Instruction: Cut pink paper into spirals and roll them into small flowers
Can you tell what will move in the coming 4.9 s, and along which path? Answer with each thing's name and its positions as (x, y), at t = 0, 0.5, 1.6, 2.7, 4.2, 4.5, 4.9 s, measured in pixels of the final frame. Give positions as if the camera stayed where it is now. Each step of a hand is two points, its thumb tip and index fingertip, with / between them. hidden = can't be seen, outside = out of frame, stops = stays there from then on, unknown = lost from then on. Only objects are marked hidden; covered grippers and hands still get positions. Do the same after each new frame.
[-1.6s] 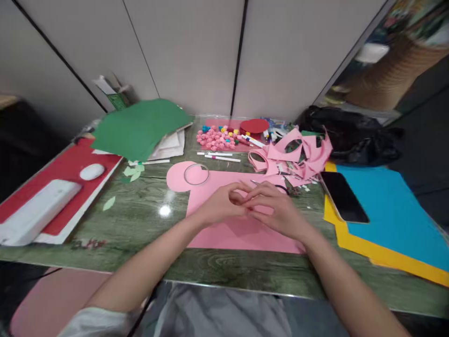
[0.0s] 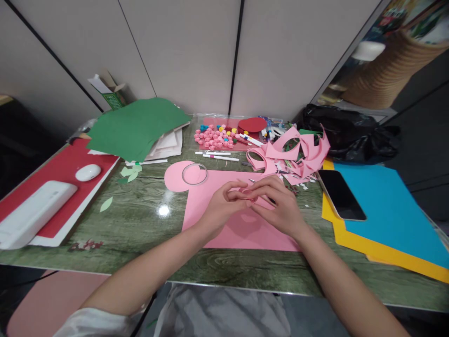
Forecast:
rolled pink paper flower: (252, 201) (249, 208) (250, 212) (249, 210) (258, 203) (256, 204) (249, 206)
left hand: (254, 203)/(247, 187) (251, 214)/(255, 192) (246, 217)/(255, 189) (251, 214)/(253, 189) (255, 206)/(252, 189) (254, 207)/(251, 190) (254, 211)/(253, 195)
right hand: (250, 201)/(248, 198) (247, 212)/(244, 208) (250, 217)/(244, 210) (246, 213)/(244, 211) (249, 202)/(251, 201) (247, 205)/(249, 202) (247, 209)/(246, 209)

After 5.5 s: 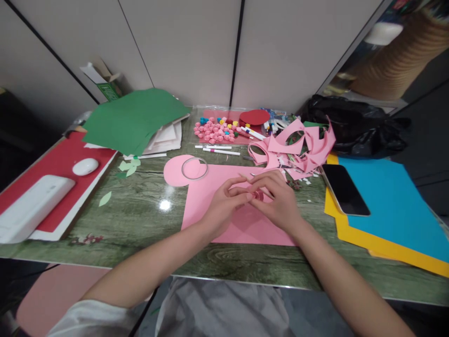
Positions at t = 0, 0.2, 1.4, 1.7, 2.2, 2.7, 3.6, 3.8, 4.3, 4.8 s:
rolled pink paper flower: (257, 196) (252, 194) (253, 194) (251, 193) (253, 189) stops
right hand: (248, 193)/(251, 193) (251, 198)/(247, 191) (248, 194)/(249, 193) (248, 197)/(248, 191) (253, 194)/(256, 191) (257, 194)/(256, 194) (255, 190)/(251, 183) (256, 190)/(252, 186) (257, 192)/(254, 188) (253, 193)/(255, 191)

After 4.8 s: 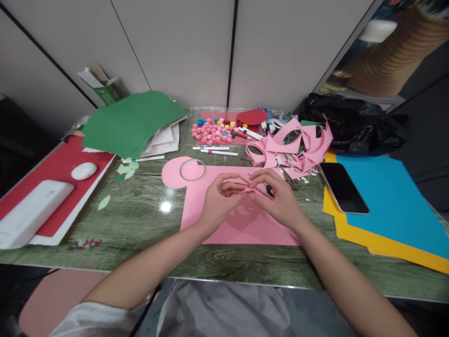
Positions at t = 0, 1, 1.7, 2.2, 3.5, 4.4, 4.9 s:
left hand: (249, 194)/(239, 178) (246, 192)/(236, 178) (251, 195)/(242, 183) (248, 191)/(246, 190) (255, 199)/(252, 192) (253, 194)/(252, 191) (250, 192)/(248, 189)

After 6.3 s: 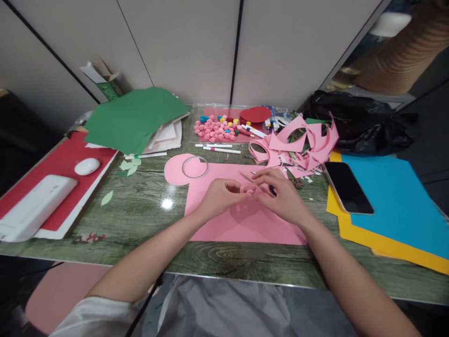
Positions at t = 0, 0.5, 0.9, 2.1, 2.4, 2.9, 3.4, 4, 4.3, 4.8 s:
left hand: (251, 195)/(247, 200) (254, 197)/(249, 197) (253, 193)/(251, 191) stops

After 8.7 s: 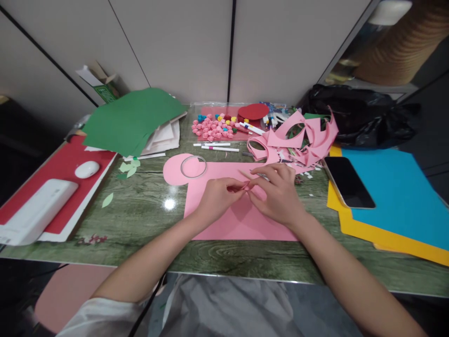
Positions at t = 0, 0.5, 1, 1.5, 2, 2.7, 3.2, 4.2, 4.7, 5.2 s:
left hand: (246, 190)/(248, 189) (251, 190)/(251, 186) (243, 191)/(250, 187) (253, 190)/(253, 183) (247, 191)/(254, 182) (247, 188)/(250, 180) (252, 193)/(255, 183) (252, 191)/(250, 183) stops
right hand: (253, 189)/(250, 188) (251, 187)/(253, 185) (253, 189)/(252, 189) (257, 188)/(259, 186) (257, 189)/(258, 186) (257, 188)/(259, 185) (258, 186)/(262, 186) (254, 187)/(255, 185) (255, 186)/(254, 183) (257, 185)/(254, 181)

